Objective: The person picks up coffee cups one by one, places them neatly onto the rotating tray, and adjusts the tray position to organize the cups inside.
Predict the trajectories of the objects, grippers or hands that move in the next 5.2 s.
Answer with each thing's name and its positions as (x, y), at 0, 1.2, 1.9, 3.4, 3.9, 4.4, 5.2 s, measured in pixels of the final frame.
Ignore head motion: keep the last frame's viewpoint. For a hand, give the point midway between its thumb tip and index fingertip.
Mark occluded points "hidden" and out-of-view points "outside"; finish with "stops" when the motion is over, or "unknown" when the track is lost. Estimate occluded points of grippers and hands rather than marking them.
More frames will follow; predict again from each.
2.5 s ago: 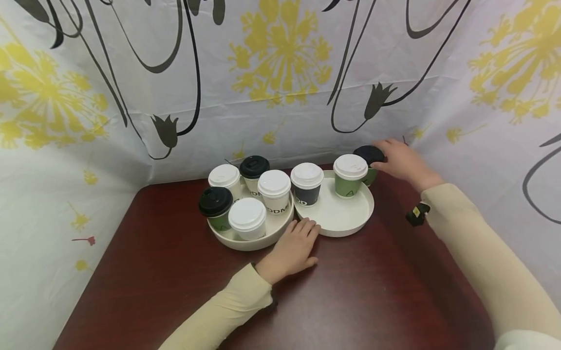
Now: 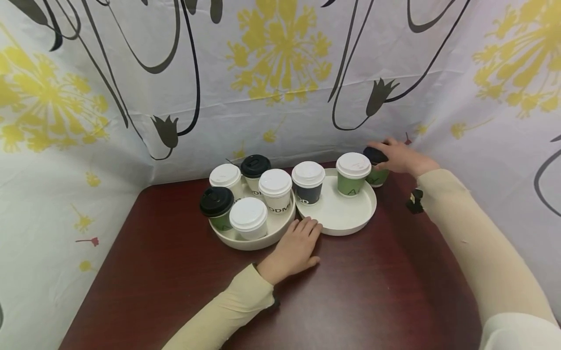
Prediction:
green coffee cup with black lid: (376, 166) (389, 177) (394, 182) (358, 195) (347, 200) (342, 202) (341, 203)
right hand: (375, 156) (390, 167) (396, 173) (362, 190) (349, 196) (345, 199) (343, 200)

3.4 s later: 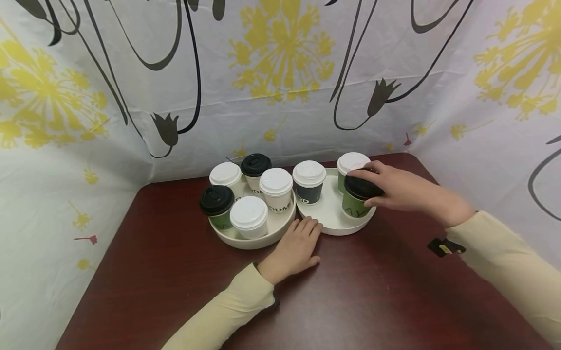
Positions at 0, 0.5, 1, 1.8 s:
green coffee cup with black lid: (359, 195) (348, 200) (343, 202) (342, 203)
right hand: (363, 190) (350, 196) (346, 199) (344, 200)

